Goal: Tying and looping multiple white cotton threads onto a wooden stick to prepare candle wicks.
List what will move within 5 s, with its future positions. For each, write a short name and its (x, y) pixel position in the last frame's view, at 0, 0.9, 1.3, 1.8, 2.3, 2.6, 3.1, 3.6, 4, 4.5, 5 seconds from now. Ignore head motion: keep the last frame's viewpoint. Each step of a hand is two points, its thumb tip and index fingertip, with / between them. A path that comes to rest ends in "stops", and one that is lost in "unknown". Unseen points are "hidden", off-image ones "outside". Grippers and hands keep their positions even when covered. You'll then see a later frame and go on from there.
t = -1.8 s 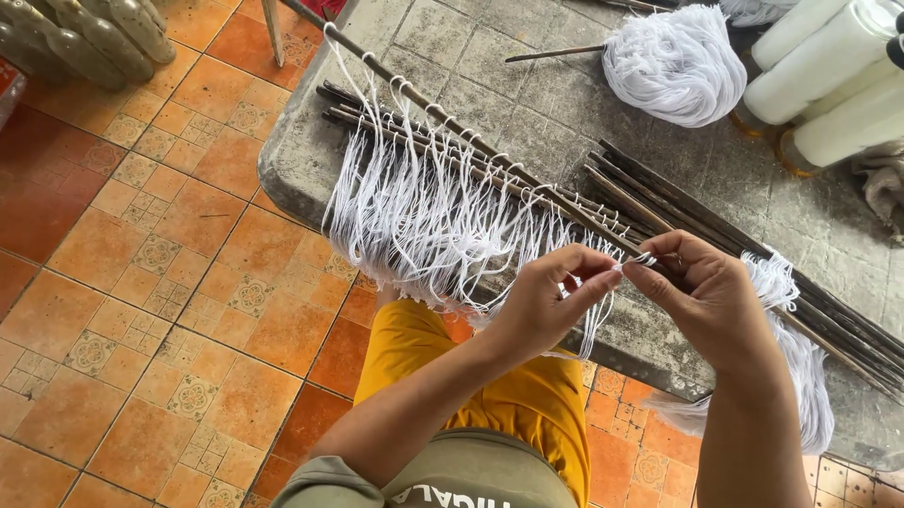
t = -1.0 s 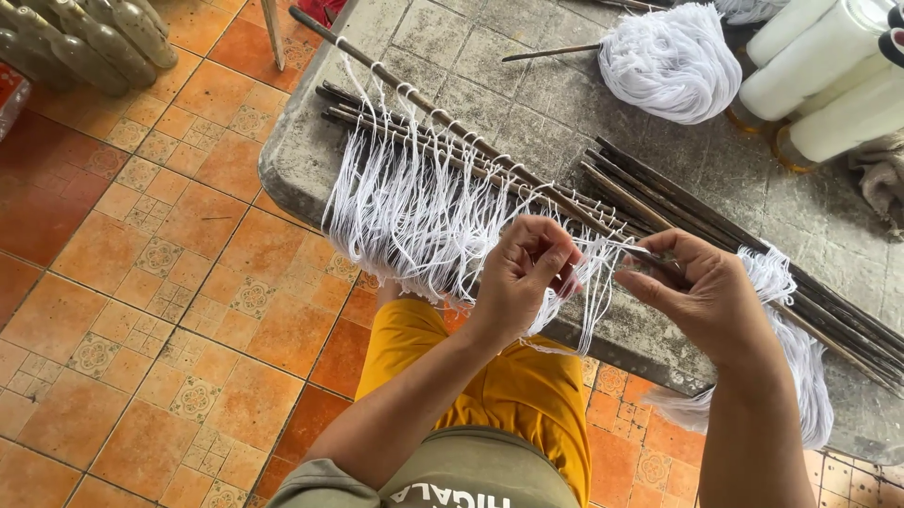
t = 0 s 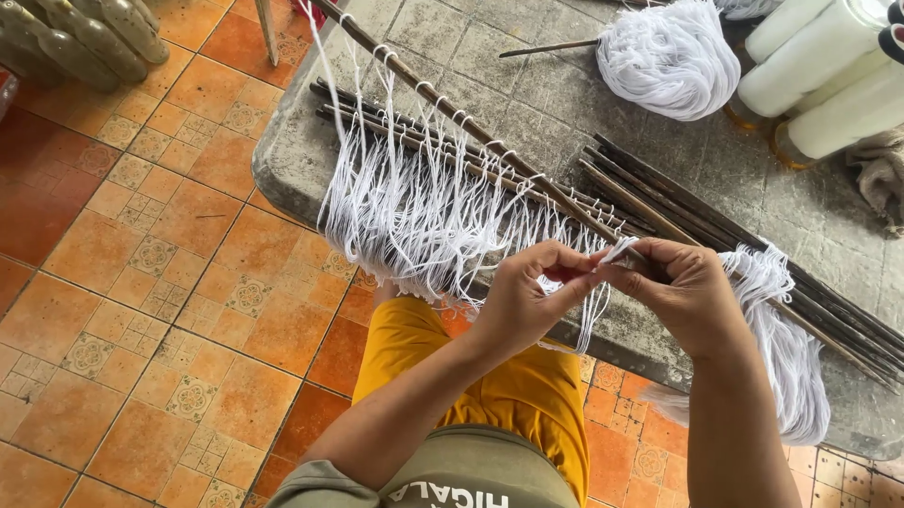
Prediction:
dark wooden stick with white threads: (480, 134) (455, 144) (459, 144) (451, 143) (492, 136) (476, 136) (435, 131) (449, 140) (446, 180) (420, 160) (422, 150)
left hand: (596, 286)/(595, 272) (570, 260)/(587, 264) (544, 243)/(542, 209) (592, 269)/(590, 252) (560, 258)/(550, 254) (585, 260)/(581, 259) (560, 326)/(547, 352) (548, 315)/(563, 292) (560, 281)/(561, 263) (567, 271)/(576, 239) (567, 284)/(578, 263)
right hand: (604, 273)/(596, 260) (605, 276)/(600, 266) (608, 275)/(607, 269) (605, 272)/(605, 265) (620, 264)/(620, 258) (621, 269)/(621, 262) (671, 254)/(669, 277) (706, 250)/(696, 283) (685, 262)/(681, 294) (664, 256)/(664, 293) (665, 253)/(662, 289)

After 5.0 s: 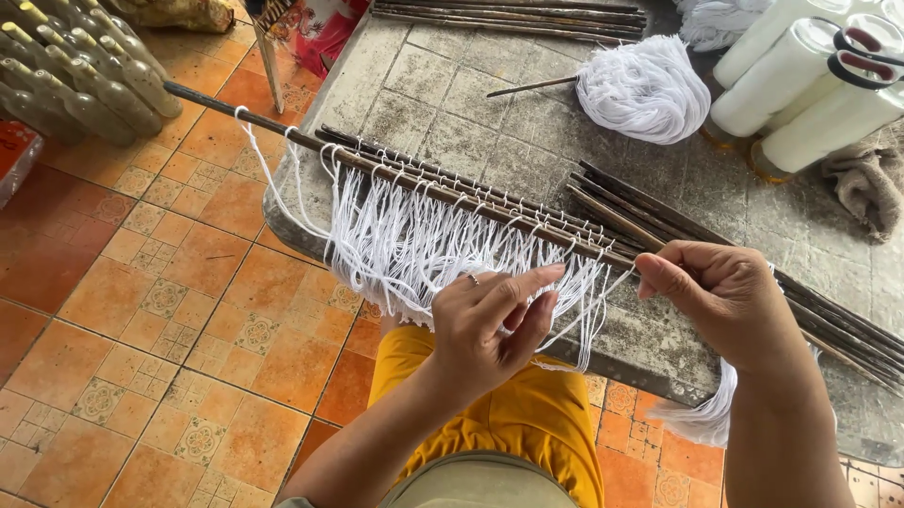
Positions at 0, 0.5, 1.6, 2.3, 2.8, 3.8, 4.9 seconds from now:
dark wooden stick with white threads: (417, 185) (461, 155) (461, 218) (479, 216) (479, 217) (471, 221) (450, 219)
left hand: (552, 296)/(559, 276) (475, 375)/(459, 387) (485, 295)/(471, 224) (422, 262)/(381, 199) (411, 265)/(369, 200) (421, 270)/(388, 210) (491, 315)/(472, 255)
right hand: (641, 264)/(643, 298) (825, 272)/(797, 315) (672, 272)/(669, 303) (689, 274)/(682, 308) (690, 276)/(685, 311) (682, 273)/(680, 311) (664, 270)/(663, 303)

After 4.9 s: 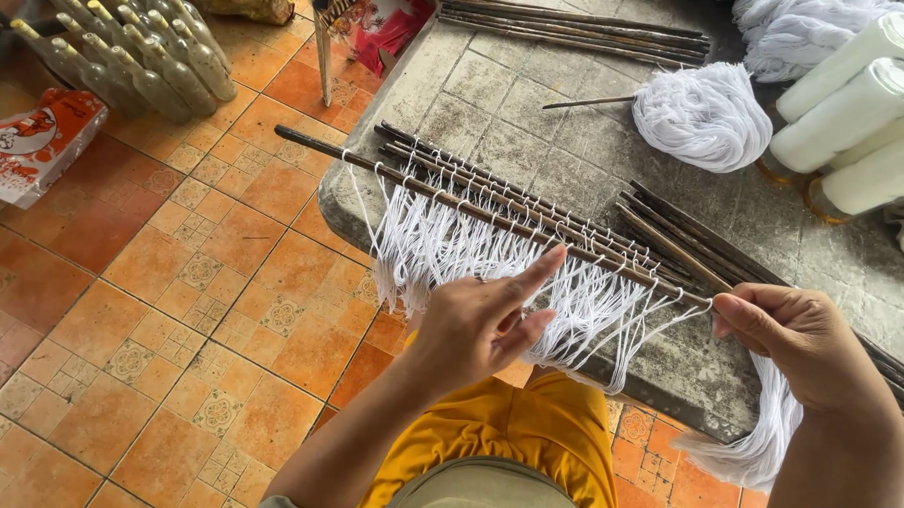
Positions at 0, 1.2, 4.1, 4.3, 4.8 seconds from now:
dark wooden stick with white threads: (506, 224) (523, 295) hidden hidden hidden
dark wooden stick with white threads: hidden hidden (829, 302) (637, 216) (543, 138)
left hand: (552, 322)/(548, 261) (489, 278)/(512, 262) (794, 290)/(823, 277) (687, 240)/(687, 235) (632, 363)/(644, 367)
right hand: (724, 299)/(717, 332) (760, 422)/(737, 414) outside (850, 394)/(840, 358) (668, 287)/(666, 270)

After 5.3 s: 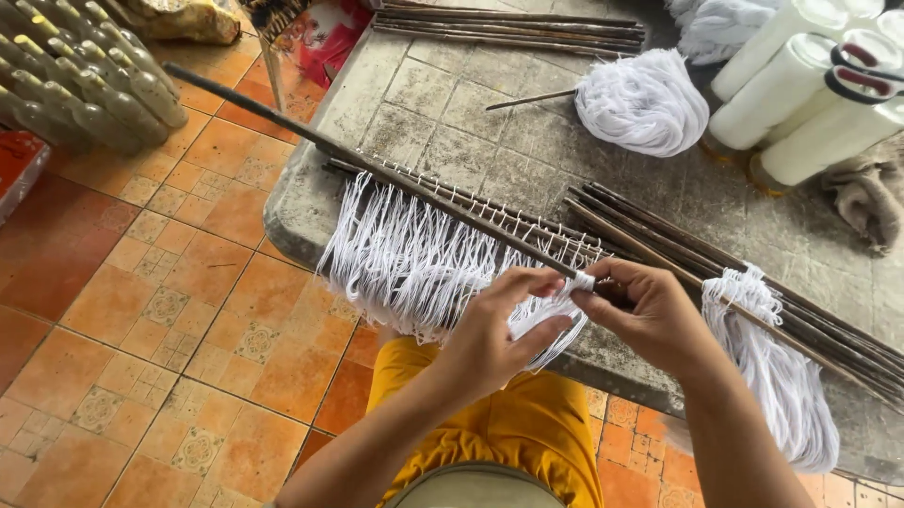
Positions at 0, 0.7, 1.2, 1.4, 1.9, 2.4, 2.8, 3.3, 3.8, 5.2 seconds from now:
dark wooden stick with white threads: (403, 185) (435, 185) (452, 181) (446, 191) (473, 195) (473, 197) (503, 218) (527, 228) (525, 217) (436, 186)
left hand: (561, 323)/(561, 287) (534, 277)/(540, 278) (529, 277)/(521, 259) (550, 300)/(554, 291) (468, 229)/(474, 218) (565, 274)/(546, 229) (479, 228)/(491, 198) (394, 191)/(406, 186) (418, 222)/(407, 192) (567, 286)/(571, 275)
right hand: (582, 305)/(578, 291) (582, 300)/(579, 296) (595, 299)/(596, 298) (591, 301)/(593, 299) (613, 301)/(611, 298) (617, 308)/(613, 299) (653, 327)/(645, 319) (692, 343)/(686, 328) (674, 326)/(667, 312) (596, 301)/(593, 299)

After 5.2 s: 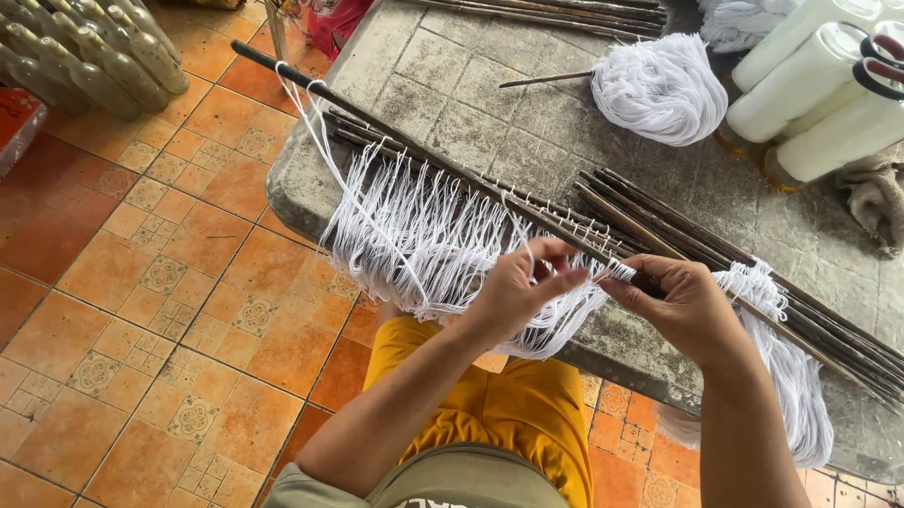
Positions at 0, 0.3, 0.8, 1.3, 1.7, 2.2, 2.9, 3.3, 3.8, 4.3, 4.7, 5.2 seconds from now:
dark wooden stick with white threads: (445, 165) (446, 170) (481, 177) (490, 193) (495, 191) (507, 188) (506, 188) (505, 200) (509, 191) (507, 196) (522, 206) (516, 182)
left hand: (575, 273)/(578, 262) (573, 277)/(572, 280) (433, 192)/(443, 190) (341, 168)/(368, 160) (420, 204)/(415, 189) (489, 234)/(494, 214) (502, 229)/(503, 209) (450, 203)/(446, 193) (458, 204)/(456, 203) (483, 226)/(446, 169) (433, 199)/(430, 176) (482, 225)/(472, 215)
right hand: (603, 289)/(599, 288) (601, 289)/(599, 289) (623, 292)/(621, 293) (635, 304)/(631, 303) (640, 304)/(640, 308) (649, 303)/(648, 309) (653, 302)/(647, 306) (651, 307)/(651, 316) (655, 302)/(648, 300) (651, 301)/(646, 300) (661, 308)/(657, 310) (654, 292)/(651, 288)

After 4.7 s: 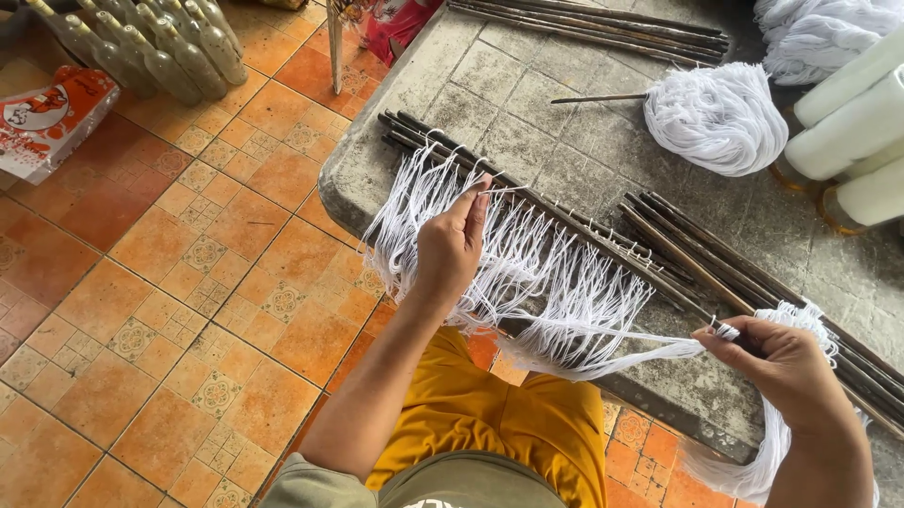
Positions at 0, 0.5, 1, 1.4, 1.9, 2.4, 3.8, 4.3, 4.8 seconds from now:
dark wooden stick with white threads: (568, 222) (567, 197) (523, 170) (530, 188) (529, 197) (545, 200) (541, 169) (558, 157) (540, 169)
left hand: (484, 207)/(483, 184) (534, 237)/(525, 227) (651, 316)/(652, 308) (544, 227)/(555, 229) (458, 183)/(473, 181) (484, 194)/(482, 161) (619, 309)/(629, 281) (663, 324)/(662, 306) (631, 288)/(636, 285)
right hand: (704, 341)/(700, 342) (700, 324)/(697, 319) (673, 315)/(673, 296) (673, 323)/(667, 316) (674, 329)/(671, 319) (688, 331)/(683, 328) (686, 315)/(688, 307) (682, 310)/(678, 303) (674, 311)/(675, 307)

